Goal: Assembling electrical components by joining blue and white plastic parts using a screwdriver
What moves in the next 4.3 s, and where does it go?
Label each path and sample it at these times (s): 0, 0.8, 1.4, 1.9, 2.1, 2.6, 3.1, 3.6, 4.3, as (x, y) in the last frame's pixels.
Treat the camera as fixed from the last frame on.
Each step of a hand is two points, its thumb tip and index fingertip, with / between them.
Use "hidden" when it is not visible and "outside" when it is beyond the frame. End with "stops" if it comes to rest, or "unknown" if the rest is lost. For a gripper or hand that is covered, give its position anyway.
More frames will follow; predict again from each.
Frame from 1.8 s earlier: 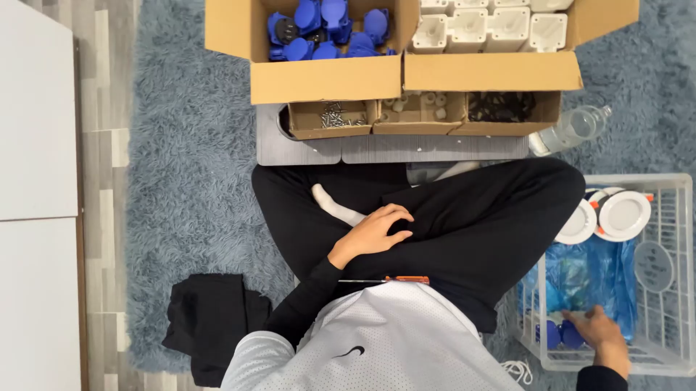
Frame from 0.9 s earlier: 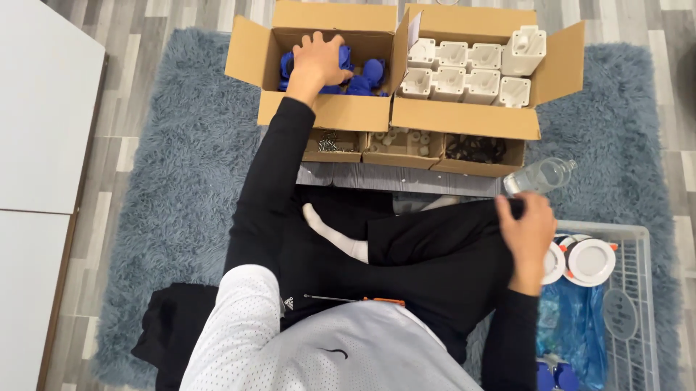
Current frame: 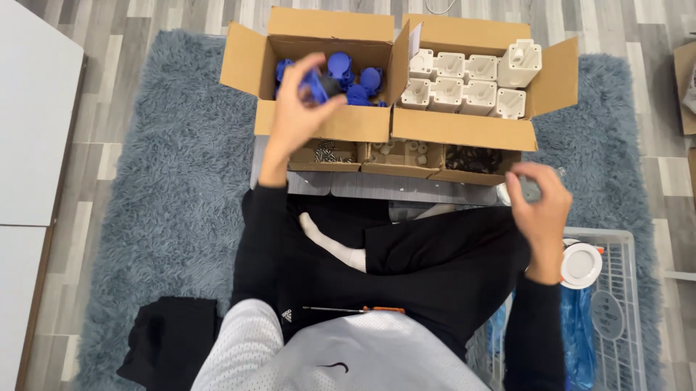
blue socket cover with black core: (319, 87) (360, 199) (372, 196) (375, 194) (374, 191) (371, 184) stops
black rubber gasket: hidden hidden hidden (467, 157) (472, 166) (398, 217) (391, 216) (390, 212) (380, 190)
left hand: (344, 100)/(325, 58) (359, 207)/(366, 186) (373, 210)/(385, 193) (373, 204)/(383, 184) (375, 209)/(377, 181) (390, 220)/(393, 211) (385, 217)/(390, 209) (381, 212)/(384, 211) (371, 194)/(374, 194)
right hand: (513, 173)/(512, 172) (448, 145)/(476, 156) (472, 163)/(473, 155) (477, 161)/(472, 157) (487, 166)/(486, 165) (410, 217)/(414, 208) (399, 214)/(399, 212) (397, 213)/(396, 211) (390, 194)/(389, 194)

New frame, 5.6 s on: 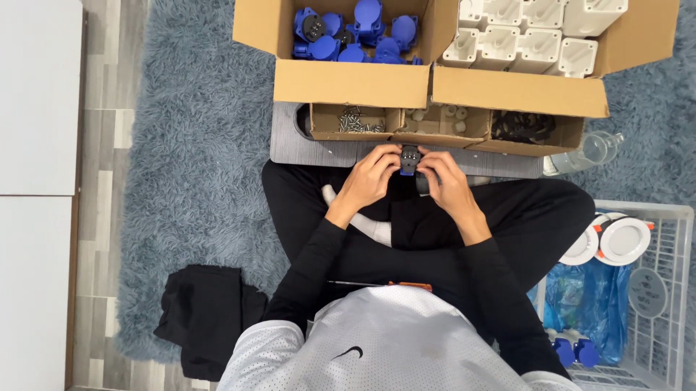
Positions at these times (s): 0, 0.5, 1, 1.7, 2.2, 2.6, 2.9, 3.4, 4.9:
blue socket cover with black core: (409, 160) (410, 159) (409, 157) (413, 174) (420, 180) (423, 189) (415, 191) (407, 196) (379, 205)
black rubber gasket: (409, 162) (410, 161) (409, 162) (414, 178) (421, 183) (420, 192) (413, 192) (407, 195) (376, 200)
white plastic socket housing: (594, 16) (594, 16) (594, 16) (594, 16) (594, 16) (594, 16) (594, 16) (594, 16) (429, 215)
left hand: (398, 163)/(400, 164) (404, 174)/(400, 165) (412, 179)/(396, 146) (417, 190)/(404, 159) (425, 197)/(410, 160) (414, 197)/(409, 171) (400, 176)/(402, 172) (392, 185)/(389, 190) (379, 217)/(374, 183)
right hand: (418, 166)/(417, 165) (417, 169)/(417, 168) (418, 168)/(417, 167) (429, 163)/(425, 159) (434, 168)/(436, 164) (434, 177)/(436, 173) (427, 176)/(426, 174) (462, 135)/(462, 131) (410, 230)/(435, 189)

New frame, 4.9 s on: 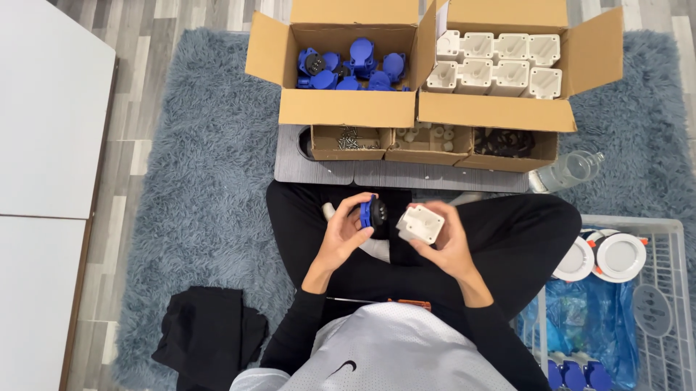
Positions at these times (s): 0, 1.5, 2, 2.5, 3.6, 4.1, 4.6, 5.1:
blue socket cover with black core: (373, 214) (384, 272) (356, 240) (355, 237) (352, 226) (369, 234) (388, 242) (384, 181)
white plastic socket housing: (420, 224) (390, 253) (359, 223) (367, 228) (366, 221) (377, 225) (389, 227) (379, 186)
small white threaded cap: hidden hidden hidden hidden (381, 225) (393, 234) hidden hidden
left hand: (375, 230)/(370, 198) (400, 298)/(405, 238) (373, 255)/(357, 210) (366, 232)/(369, 215) (358, 214)/(364, 204) (386, 234)/(382, 214) (408, 249)/(392, 216) (392, 195)/(385, 164)
right hand: (405, 243)/(427, 204) (384, 265)/(379, 235) (414, 156)/(415, 143) (400, 137)/(419, 142) (384, 231)/(380, 221) (393, 238)/(395, 233) (409, 226)/(404, 230) (408, 299)/(405, 306)

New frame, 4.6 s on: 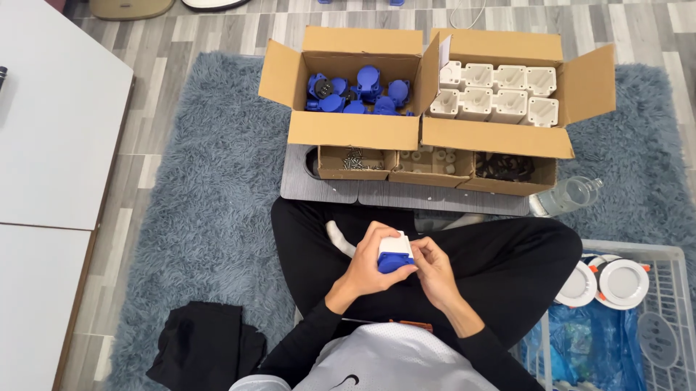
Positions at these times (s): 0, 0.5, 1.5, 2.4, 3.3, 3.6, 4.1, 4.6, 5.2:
blue socket cover with black core: (394, 262) (390, 201) (393, 193) stops
white plastic socket housing: (395, 247) (386, 207) (389, 201) stops
orange-handled screwdriver: (390, 321) (391, 320) (439, 213) (402, 158) (444, 158) (449, 162) (464, 167) (452, 156) (421, 155)
small metal screw: hidden hidden hidden hidden (363, 158) (368, 165) (393, 196) (407, 184) (402, 184)
left hand: (414, 269)/(398, 236) (397, 216)/(392, 185) (399, 210)/(393, 183) (366, 174)/(358, 154) (363, 161)/(363, 155) (368, 167)/(369, 163) (396, 202)/(399, 193) (407, 212)/(397, 186) (406, 210)/(397, 187)
right hand: (413, 246)/(409, 250) (411, 321)/(408, 328) (468, 215)/(482, 189) (416, 160)/(427, 147) (481, 155)/(496, 145) (487, 159)/(503, 144) (486, 162)/(517, 120) (469, 145)/(488, 115) (436, 152)/(437, 112)

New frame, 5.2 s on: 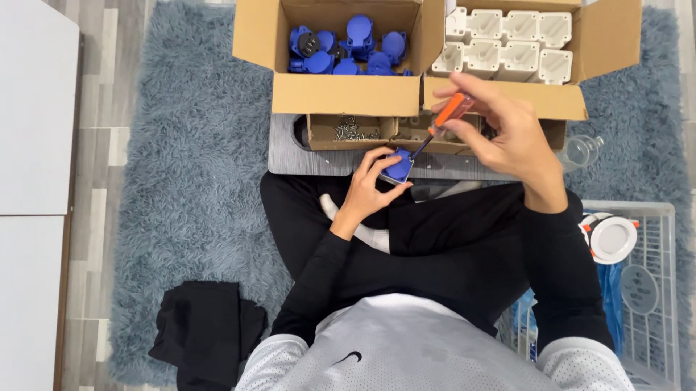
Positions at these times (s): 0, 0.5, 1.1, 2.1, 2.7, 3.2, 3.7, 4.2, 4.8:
right hand: (450, 122)/(454, 75) (441, 119)/(435, 71) (418, 121)/(440, 73) (445, 133)/(427, 83) (450, 133)/(424, 80) (410, 123)/(419, 79) (422, 123)/(423, 83) (434, 135)/(421, 92) (437, 141)/(414, 103)

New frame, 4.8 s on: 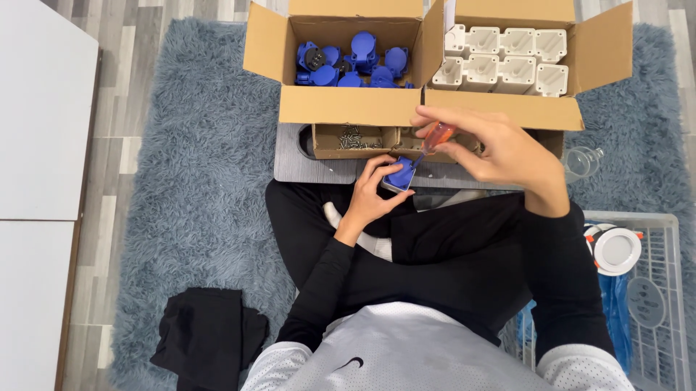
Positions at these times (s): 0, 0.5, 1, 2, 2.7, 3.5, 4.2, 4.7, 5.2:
orange-handled screwdriver: (431, 144) (431, 140) (432, 138) (400, 138) (458, 129) (468, 136) (474, 148) (475, 143) (443, 139)
small metal screw: hidden hidden hidden hidden (368, 131) (375, 138) (390, 166) (417, 167) (408, 167)
left hand: (412, 191)/(402, 165) (413, 192)/(402, 166) (413, 191)/(402, 166) (410, 190)/(390, 167) (372, 136)/(372, 126) (372, 138)/(378, 133) (387, 169)/(391, 161) (407, 192)/(391, 157) (407, 190)/(394, 165)
right hand: (436, 149)/(413, 113) (420, 146)/(418, 101) (417, 136)/(433, 99) (409, 138)/(425, 121) (501, 125)/(525, 110) (514, 130)/(541, 113) (513, 143)/(540, 113) (502, 126)/(531, 96) (462, 129)/(468, 96)

